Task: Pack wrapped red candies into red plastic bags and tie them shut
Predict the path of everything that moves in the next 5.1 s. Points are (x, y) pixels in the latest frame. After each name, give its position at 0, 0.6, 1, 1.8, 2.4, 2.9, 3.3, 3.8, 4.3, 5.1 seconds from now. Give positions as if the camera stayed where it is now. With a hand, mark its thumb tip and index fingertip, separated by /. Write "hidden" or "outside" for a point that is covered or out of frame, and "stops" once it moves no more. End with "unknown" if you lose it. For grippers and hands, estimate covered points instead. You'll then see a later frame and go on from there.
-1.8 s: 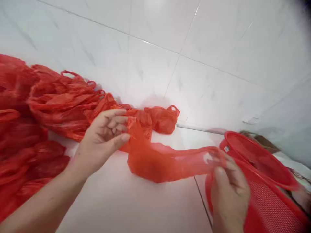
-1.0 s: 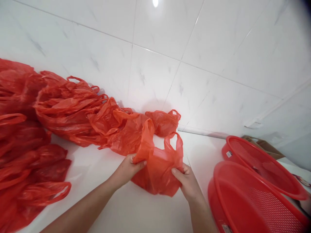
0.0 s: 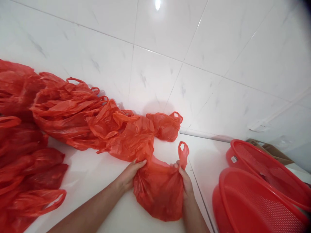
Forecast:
red plastic bag: (159, 189) (156, 200) (160, 201) (160, 208) (162, 204) (168, 203) (165, 203) (167, 203) (158, 210) outside
left hand: (148, 161)/(151, 160) (156, 166)/(156, 164) (162, 188)/(158, 156) (158, 169)/(161, 165) (161, 176)/(163, 173) (153, 179)/(162, 179) (153, 222)/(159, 232) (160, 206)/(160, 175) outside/(160, 209) (12, 205)/(13, 172)
right hand: (178, 166)/(175, 166) (163, 170)/(159, 162) (167, 164)/(163, 169) (166, 180)/(163, 177) (169, 174)/(164, 167) (177, 168)/(171, 163) (168, 163)/(165, 160) (172, 157)/(169, 156) (168, 161)/(167, 158) (167, 161)/(167, 160)

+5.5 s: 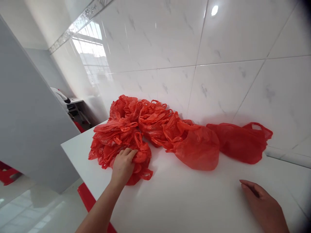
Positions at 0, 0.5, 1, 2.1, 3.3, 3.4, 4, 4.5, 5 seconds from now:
red plastic bag: (137, 162) (141, 159) (140, 161) (151, 160) stops
red plastic bag: (175, 129) (175, 129) (175, 129) (215, 141) (229, 190) (234, 184) (240, 218) (225, 213) (225, 208)
left hand: (128, 161)/(137, 152) (146, 167)/(146, 148) (143, 165)/(143, 151) (216, 181)/(220, 164) (216, 170)/(213, 172) (205, 160)/(202, 161) (238, 201)/(243, 191) (223, 199)/(225, 187) (205, 170)/(209, 171)
right hand: (244, 186)/(241, 183) (244, 186)/(242, 183) (244, 185)/(241, 182) (240, 182)/(232, 176) (257, 196)/(267, 207) (274, 198)/(285, 213) (271, 199)/(277, 204) (271, 197)/(275, 188) outside

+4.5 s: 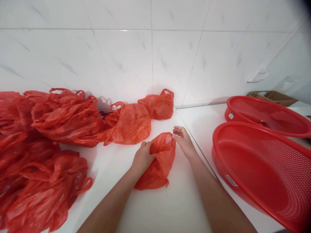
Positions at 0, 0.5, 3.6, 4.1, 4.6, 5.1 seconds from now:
red plastic bag: (158, 162) (155, 160) (165, 157) (163, 160) (165, 157) (163, 154)
left hand: (155, 154)/(155, 145) (139, 143)/(142, 141) (153, 162)/(153, 165) (148, 156)/(149, 156) unknown
right hand: (173, 135)/(175, 129) (176, 168)/(166, 165) unknown

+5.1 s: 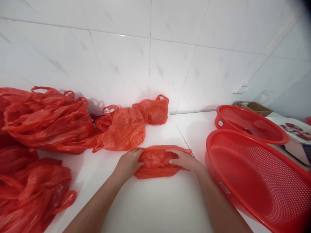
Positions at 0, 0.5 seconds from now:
left hand: (142, 163)/(145, 152) (143, 156)/(142, 154)
right hand: (171, 162)/(166, 151) (179, 144)/(176, 143)

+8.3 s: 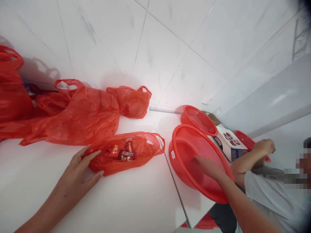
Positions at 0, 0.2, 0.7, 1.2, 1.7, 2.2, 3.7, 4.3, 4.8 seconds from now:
red plastic bag: (125, 153) (128, 153) (119, 157) (124, 157) (125, 157) (127, 155) (126, 154) (121, 158) (119, 158)
handful of wrapped red candies: (195, 162) (204, 148) (123, 154) (126, 153) stops
left hand: (101, 168)/(100, 151) (100, 170)/(100, 152) (98, 172)/(101, 156) (98, 172)/(102, 156) (93, 171)/(95, 159) (87, 171)/(86, 174) (101, 157)/(94, 154) (92, 149)/(87, 152) (87, 153)/(91, 153)
right hand: (198, 159)/(195, 158) (198, 150)/(198, 145) (124, 155)/(122, 146) (130, 160)/(128, 154) (152, 146)/(151, 140) (158, 141)/(160, 137) (154, 145)/(156, 141) (148, 148)/(149, 143) (145, 152)/(148, 143)

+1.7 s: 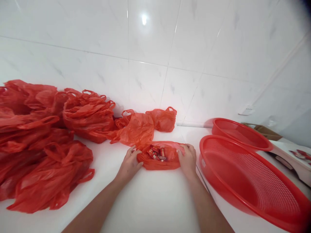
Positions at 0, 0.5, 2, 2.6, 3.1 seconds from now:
left hand: (140, 162)/(142, 153) (137, 161)/(138, 162) (144, 155)/(140, 152) (140, 146)/(138, 147) (137, 150)/(139, 150)
right hand: (180, 150)/(179, 146) (185, 147)/(188, 146) (182, 152)/(184, 149) (177, 152)/(178, 149) (175, 155)/(176, 149)

